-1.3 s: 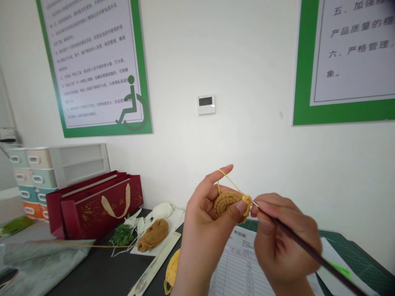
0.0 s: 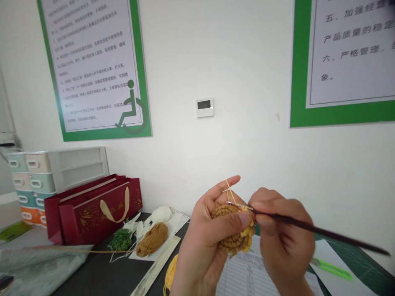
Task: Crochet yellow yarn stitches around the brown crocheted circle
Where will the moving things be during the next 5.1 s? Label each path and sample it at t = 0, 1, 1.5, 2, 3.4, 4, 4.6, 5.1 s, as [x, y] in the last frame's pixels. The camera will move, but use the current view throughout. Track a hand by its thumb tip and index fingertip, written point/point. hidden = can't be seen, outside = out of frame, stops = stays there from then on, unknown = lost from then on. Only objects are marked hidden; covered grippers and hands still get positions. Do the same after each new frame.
crochet hook with dark maroon handle: [309, 227] [278, 196] [278, 188] [285, 183] [316, 190] [323, 231] [320, 196] [303, 187]
brown crocheted circle with yellow yarn edging: [233, 229] [225, 236] [234, 215] [236, 209] [240, 214] [240, 214] [240, 215] [241, 218]
left hand: [258, 219]/[240, 179] [258, 234]/[240, 172] [251, 209]/[234, 173] [245, 204]/[240, 176] [248, 208]/[227, 173] [249, 207]/[226, 172] [251, 212]/[226, 173] [252, 212]/[229, 172]
right hand: [258, 215]/[256, 215] [275, 194]/[266, 206] [262, 190]/[254, 191] [265, 185]/[259, 187] [277, 193]/[272, 195] [266, 214]/[266, 212] [280, 195]/[275, 197] [276, 189]/[270, 193]

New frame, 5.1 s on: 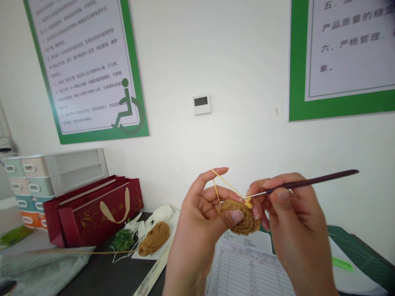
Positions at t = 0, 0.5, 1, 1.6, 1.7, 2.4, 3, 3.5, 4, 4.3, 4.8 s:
crochet hook with dark maroon handle: [302, 183] [278, 179] [265, 175] [258, 171] [257, 170] [253, 170] [259, 177] [257, 177] [259, 178] stops
brown crocheted circle with yellow yarn edging: [239, 217] [243, 223] [236, 215] [233, 212] [233, 212] [233, 211] [235, 217] [233, 215] [237, 219] stops
left hand: [250, 211]/[226, 170] [245, 201]/[231, 173] [237, 188]/[218, 170] [228, 185]/[210, 168] [228, 184]/[210, 169] [225, 183]/[207, 169] [230, 187]/[214, 169] [228, 189]/[214, 170] [229, 188]/[212, 170] stops
right hand: [275, 186]/[268, 190] [257, 182]/[251, 186] [237, 193]/[236, 182] [234, 189]/[232, 193] [235, 189]/[234, 194] [239, 190]/[236, 193] [234, 193]/[236, 201] [231, 198]/[232, 201] [236, 192]/[234, 205] [240, 188]/[236, 203] [240, 190]/[234, 201]

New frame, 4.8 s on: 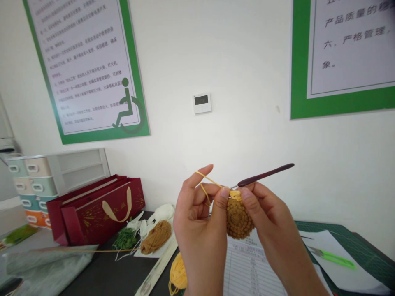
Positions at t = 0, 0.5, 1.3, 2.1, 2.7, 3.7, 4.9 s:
crochet hook with dark maroon handle: [260, 177] [271, 185] [284, 196] [268, 194] [270, 197] [280, 205] [283, 204]
brown crocheted circle with yellow yarn edging: [238, 217] [242, 219] [238, 217] [241, 214] [241, 217] [243, 221] [247, 218]
left hand: [227, 186]/[210, 169] [234, 190]/[218, 169] [251, 209]/[217, 161] [250, 212]/[230, 171] [257, 210]/[234, 176] [260, 215]/[239, 179] [261, 221]/[240, 177]
right hand: [240, 189]/[234, 200] [246, 186]/[242, 189] [252, 189]/[250, 196] [246, 198]/[247, 201] [246, 201]/[248, 203] [250, 209]/[251, 209] [254, 205]/[255, 202]

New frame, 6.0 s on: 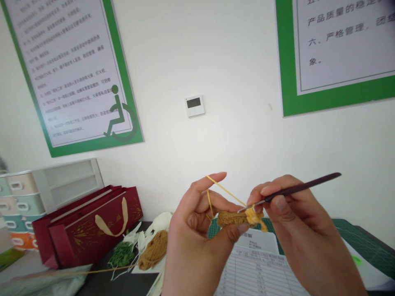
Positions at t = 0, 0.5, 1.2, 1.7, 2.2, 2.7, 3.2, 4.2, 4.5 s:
crochet hook with dark maroon handle: [290, 191] [316, 195] [301, 263] [277, 234] [312, 193] [268, 199] [267, 200] [269, 188] [278, 205]
brown crocheted circle with yellow yarn edging: [238, 219] [233, 217] [231, 216] [235, 227] [233, 220] [223, 223] [223, 225] [233, 227] [226, 231]
left hand: [255, 219]/[223, 176] [252, 215]/[224, 176] [250, 207]/[217, 173] [269, 226]/[223, 175] [250, 214]/[214, 169] [246, 204]/[215, 169] [246, 204]/[212, 166] [231, 196]/[211, 174] [225, 201]/[206, 174]
right hand: [272, 196]/[263, 197] [277, 201]/[271, 200] [258, 233]/[251, 224] [255, 227]/[254, 231] [284, 194]/[272, 204] [255, 189]/[257, 215] [255, 191]/[255, 214] [240, 201]/[232, 209] [235, 204]/[226, 212]

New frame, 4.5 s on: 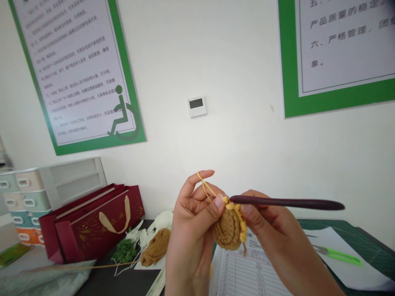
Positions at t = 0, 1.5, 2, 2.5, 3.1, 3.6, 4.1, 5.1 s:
crochet hook with dark maroon handle: [278, 202] [280, 209] [284, 214] [282, 213] [281, 210] [263, 199] [255, 195] [252, 190]
brown crocheted circle with yellow yarn edging: [230, 226] [228, 226] [230, 228] [228, 229] [227, 228] [224, 220] stops
left hand: [228, 198]/[210, 173] [230, 201]/[213, 174] [231, 203]/[214, 175] [230, 201]/[211, 175] [229, 200]/[211, 175] [224, 197]/[206, 174] [218, 196]/[200, 174] [219, 194]/[202, 176]
right hand: [238, 201]/[228, 209] [235, 207]/[235, 212] [239, 204]/[237, 215] [240, 201]/[237, 214] [240, 202]/[235, 214] [233, 213]/[229, 204] [233, 212]/[232, 219] [238, 200]/[233, 217]

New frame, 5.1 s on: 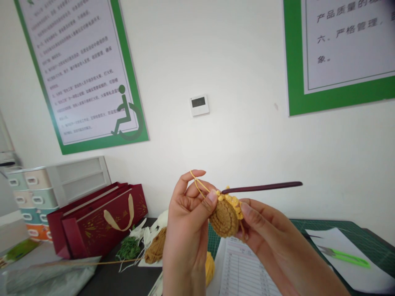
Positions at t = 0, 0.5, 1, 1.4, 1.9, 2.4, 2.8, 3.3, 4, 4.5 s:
crochet hook with dark maroon handle: [253, 188] [262, 194] [272, 194] [273, 192] [306, 197] [284, 212] [280, 215] [270, 217] [265, 215] [269, 217]
brown crocheted circle with yellow yarn edging: [225, 216] [235, 222] [238, 217] [231, 208] [228, 209] [230, 209] [239, 212] [240, 226] [238, 225] [242, 225]
left hand: [219, 192]/[203, 174] [231, 192]/[219, 176] [252, 212]/[230, 174] [253, 210]/[234, 177] [249, 211]/[233, 173] [243, 203]/[223, 170] [247, 208]/[240, 200] [238, 197]/[231, 211] [236, 193]/[232, 204] [251, 214]/[239, 203]
right hand: [239, 199]/[234, 216] [243, 199]/[242, 192] [255, 191]/[252, 196] [263, 186]/[260, 196] [276, 187]/[271, 196] [259, 198]/[249, 186] [239, 211]/[245, 208] [238, 212]/[240, 215] [237, 211]/[239, 214] [240, 203]/[240, 215]

